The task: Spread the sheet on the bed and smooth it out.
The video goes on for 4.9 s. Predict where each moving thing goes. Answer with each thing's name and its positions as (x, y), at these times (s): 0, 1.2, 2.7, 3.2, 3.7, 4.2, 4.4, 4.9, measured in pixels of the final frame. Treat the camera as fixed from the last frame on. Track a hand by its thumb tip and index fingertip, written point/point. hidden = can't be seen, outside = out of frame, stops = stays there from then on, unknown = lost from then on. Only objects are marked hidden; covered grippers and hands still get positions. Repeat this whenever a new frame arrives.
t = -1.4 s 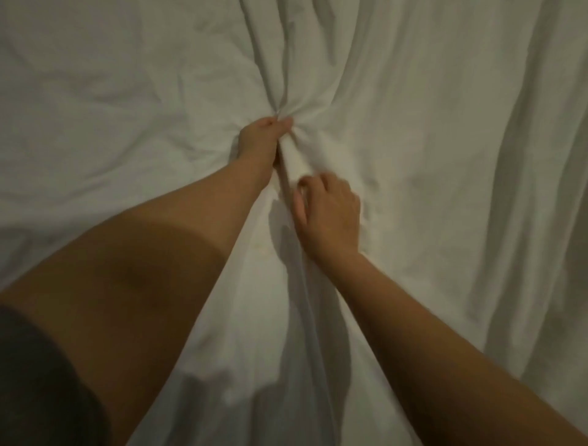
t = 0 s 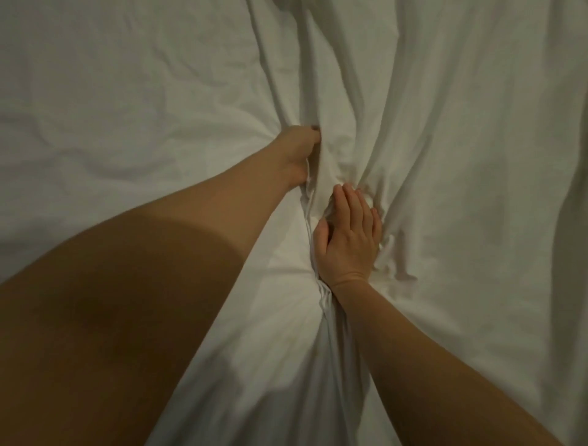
white folded bed sheet: (450, 221) (461, 230) (427, 111) (421, 96) (406, 69) (405, 65) (404, 70) (406, 77)
left hand: (326, 144)/(337, 141) (288, 137)/(291, 140) (276, 2)/(272, 10) (271, 16)/(272, 12) outside outside outside (262, 26)/(259, 28)
right hand: (327, 217)/(342, 185) (327, 210)/(348, 170) (319, 150)/(330, 121) (310, 98)/(318, 97) (283, 88)/(293, 78) stops

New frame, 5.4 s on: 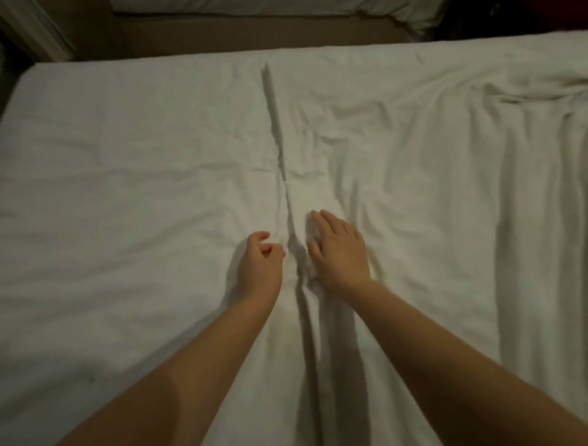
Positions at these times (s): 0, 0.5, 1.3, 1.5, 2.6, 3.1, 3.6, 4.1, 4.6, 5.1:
white folded bed sheet: (441, 225) outside outside outside outside outside outside outside outside outside
left hand: (277, 247)/(271, 234) outside outside outside outside outside outside outside outside outside
right hand: (311, 237)/(312, 212) outside outside outside outside outside outside outside outside outside

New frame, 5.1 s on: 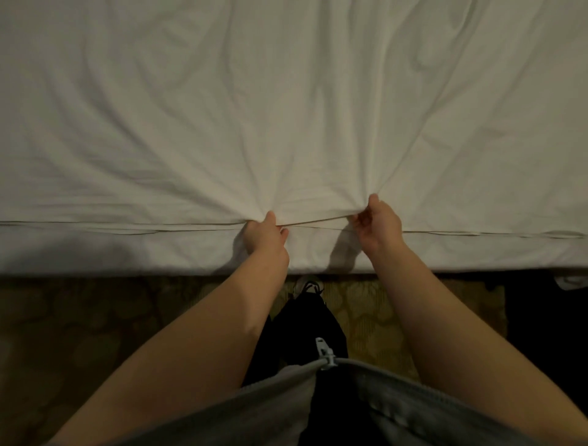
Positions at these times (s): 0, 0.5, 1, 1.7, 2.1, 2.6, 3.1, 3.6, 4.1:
white folded bed sheet: (303, 106) (306, 113) (312, 120) (365, 96) (413, 66) (395, 56) (381, 42) (433, 29) (491, 10)
left hand: (273, 212)/(270, 215) (293, 202)/(290, 206) (308, 216)/(306, 220) (375, 186)/(380, 197) (350, 168)/(369, 165) (359, 174)/(382, 167) (343, 163)/(363, 158) (374, 151)/(391, 153) (488, 113)/(502, 110)
right hand: (366, 198)/(362, 200) (368, 199)/(364, 210) (367, 205)/(367, 207) (400, 152)/(373, 149) (430, 121)/(433, 114) (395, 115)/(388, 107) (430, 79)/(417, 76) (486, 116)/(489, 109) (508, 90)/(490, 91)

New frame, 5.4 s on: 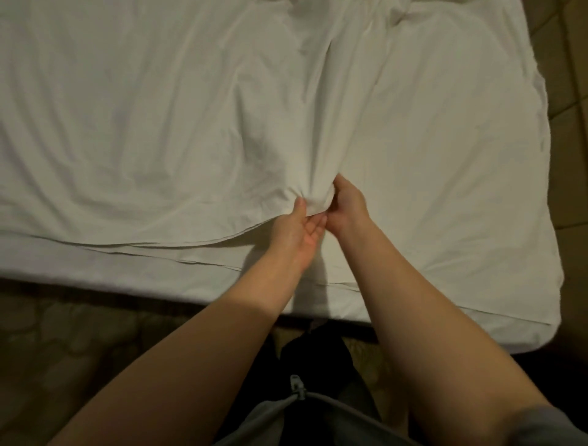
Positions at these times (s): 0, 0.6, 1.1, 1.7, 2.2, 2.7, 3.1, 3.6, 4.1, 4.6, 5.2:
white folded bed sheet: (280, 120) (331, 150) (321, 145) (332, 146) (366, 160) (386, 157) (396, 165) (402, 183) (403, 177) (403, 188) (409, 194)
left hand: (305, 200)/(315, 197) (314, 238)/(331, 244) (312, 241)/(325, 246) (315, 242)/(321, 246) (398, 238)/(404, 237) (413, 249)/(418, 247) (404, 263)/(409, 261) (389, 280)/(394, 279) (390, 280)/(384, 277) (388, 281)/(384, 278) (361, 289)/(368, 285)
right hand: (318, 175)/(308, 177) (381, 185)/(378, 187) (364, 178)/(346, 183) (425, 218)/(430, 211) (399, 220)/(404, 225) (492, 188)/(477, 177) (553, 219)/(562, 204) (565, 235)/(564, 222) (574, 265)/(582, 242) (536, 311)/(549, 295) (527, 303)/(517, 298)

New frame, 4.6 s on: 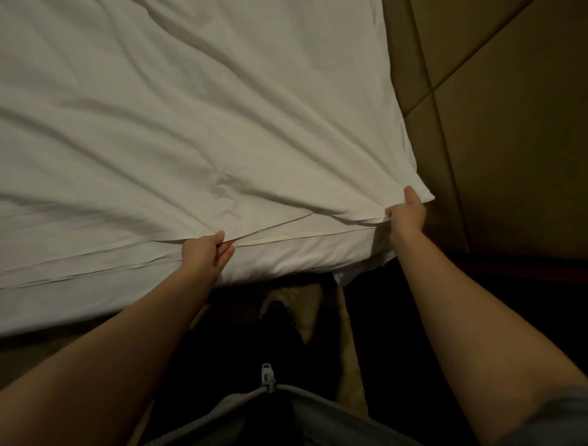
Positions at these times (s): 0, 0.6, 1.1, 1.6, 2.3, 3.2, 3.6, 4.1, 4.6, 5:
white folded bed sheet: (198, 120) (202, 125) (195, 131) (188, 138) (135, 137) (86, 159) (17, 169) outside outside outside
left hand: (226, 235)/(225, 232) (199, 254)/(200, 247) (203, 245)/(204, 241) (199, 240)/(195, 241) (160, 225)/(176, 226) (79, 262)/(93, 261) outside/(28, 221) outside outside outside
right hand: (391, 214)/(407, 192) (376, 209)/(373, 206) (402, 206)/(415, 207) (403, 202)/(411, 207) (230, 230)/(235, 208) (203, 237)/(216, 203) (95, 248)/(105, 216) (46, 266)/(67, 230) outside outside

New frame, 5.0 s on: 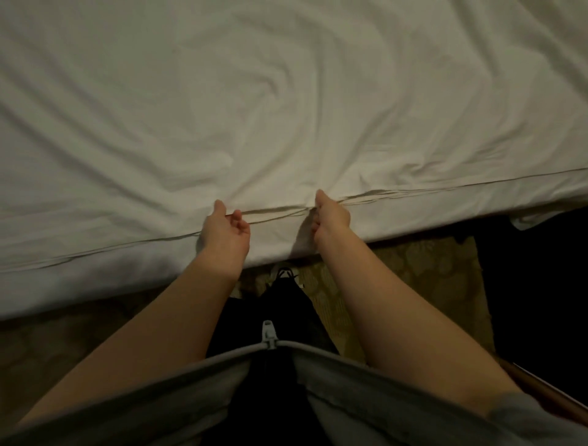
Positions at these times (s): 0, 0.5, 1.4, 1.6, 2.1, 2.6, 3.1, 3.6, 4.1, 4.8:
white folded bed sheet: (289, 101) (231, 114) (165, 118) (155, 111) (64, 120) outside outside outside (33, 151) (214, 109)
left hand: (225, 200)/(232, 205) (219, 216)/(229, 217) (136, 208)/(148, 215) (119, 206)/(135, 209) outside/(5, 221) outside outside outside outside (212, 230)/(206, 203)
right hand: (313, 193)/(314, 204) (259, 200)/(259, 215) (218, 190)/(210, 190) (160, 193)/(173, 197) (51, 222)/(47, 224) outside outside outside (44, 252)/(29, 262) (261, 208)/(264, 209)

